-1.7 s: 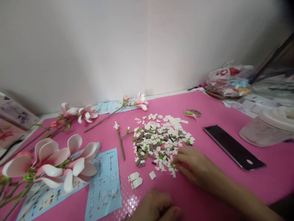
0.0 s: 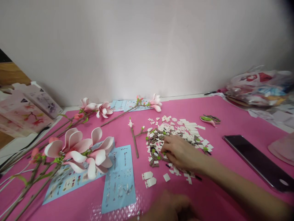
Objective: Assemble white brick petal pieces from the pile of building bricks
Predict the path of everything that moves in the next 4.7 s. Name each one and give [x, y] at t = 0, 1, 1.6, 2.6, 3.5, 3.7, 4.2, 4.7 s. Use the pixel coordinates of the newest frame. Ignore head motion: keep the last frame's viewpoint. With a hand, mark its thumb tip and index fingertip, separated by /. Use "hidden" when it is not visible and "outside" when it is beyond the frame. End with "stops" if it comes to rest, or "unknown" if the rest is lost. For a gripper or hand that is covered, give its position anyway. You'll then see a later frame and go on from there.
right hand: [168, 152]/[165, 156] [159, 152]/[159, 157] [205, 184]/[204, 193] [244, 183]/[237, 183] [204, 191]/[204, 197] [204, 186]/[207, 197] [204, 176]/[200, 182] [187, 176]/[188, 183]

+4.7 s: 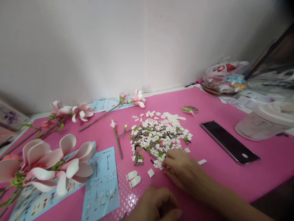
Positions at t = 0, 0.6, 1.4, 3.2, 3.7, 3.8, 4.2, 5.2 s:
right hand: [169, 167]/[170, 174] [163, 154]/[165, 162] [146, 155]/[147, 160] [175, 150]/[171, 152] [142, 158]/[135, 156] [141, 156]/[138, 157] [154, 137]/[146, 137] [142, 142]/[144, 146]

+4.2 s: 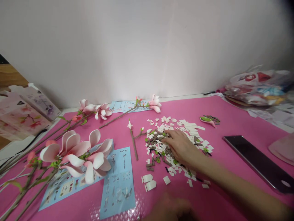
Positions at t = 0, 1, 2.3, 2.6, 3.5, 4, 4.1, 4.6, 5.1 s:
small white brick: hidden hidden [202, 215] [201, 217] [198, 220] outside outside [198, 219] [200, 218]
right hand: [171, 143]/[162, 143] [159, 147]/[160, 151] [207, 217]/[206, 220] outside [223, 187]/[217, 190] [209, 184]/[207, 187] [209, 180]/[206, 183] [192, 162]/[193, 170] [184, 160]/[180, 163]

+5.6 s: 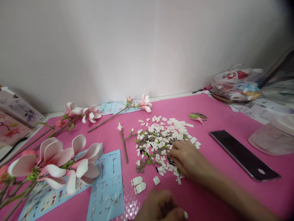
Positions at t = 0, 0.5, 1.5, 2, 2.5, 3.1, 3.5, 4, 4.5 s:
small white brick: [186, 215] [185, 214] [185, 213] [185, 210] [182, 205] [178, 201] [180, 204] [180, 207] [182, 208]
small white connector brick: hidden hidden hidden hidden [188, 191] [187, 204] [186, 204] [187, 206] [187, 208]
left hand: [184, 213]/[176, 217] [186, 214]/[177, 219] [184, 214]/[176, 217] [185, 207]/[175, 214] [185, 201]/[175, 210] [176, 198]/[174, 209] [179, 202]/[179, 214] [181, 207]/[180, 215] [180, 206]/[180, 214]
right hand: [171, 156]/[172, 164] [171, 149]/[169, 155] [173, 152]/[167, 154] [168, 145]/[166, 151] [187, 186]/[186, 188] [188, 203]/[184, 205] [185, 203]/[184, 208] [185, 204]/[185, 212] [186, 205]/[188, 213]

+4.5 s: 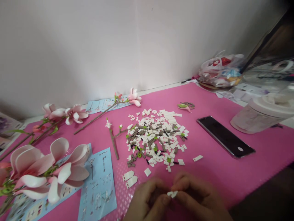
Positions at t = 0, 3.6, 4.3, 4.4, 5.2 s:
small white brick: [170, 194] hidden [170, 201] stops
small white connector brick: [175, 193] hidden [176, 204] stops
small flat white plate: [181, 162] [181, 162] hidden hidden [179, 200]
right hand: [172, 191]/[175, 198] [190, 174]/[185, 178] [187, 164]/[183, 167] [187, 164]/[184, 167] [179, 199]/[177, 204]

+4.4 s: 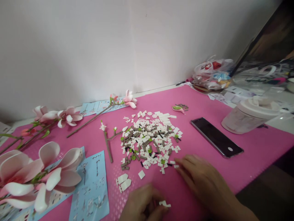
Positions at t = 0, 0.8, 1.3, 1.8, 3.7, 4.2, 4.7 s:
small flat white plate: hidden [170, 201] [173, 207] [173, 209] hidden hidden [167, 201]
left hand: [165, 205]/[164, 209] [167, 204]/[163, 207] [170, 204]/[162, 211] [172, 210]/[165, 214] unknown
right hand: [180, 165]/[177, 168] [170, 201]/[168, 206] [174, 207]/[170, 214] [175, 204]/[171, 216] unknown

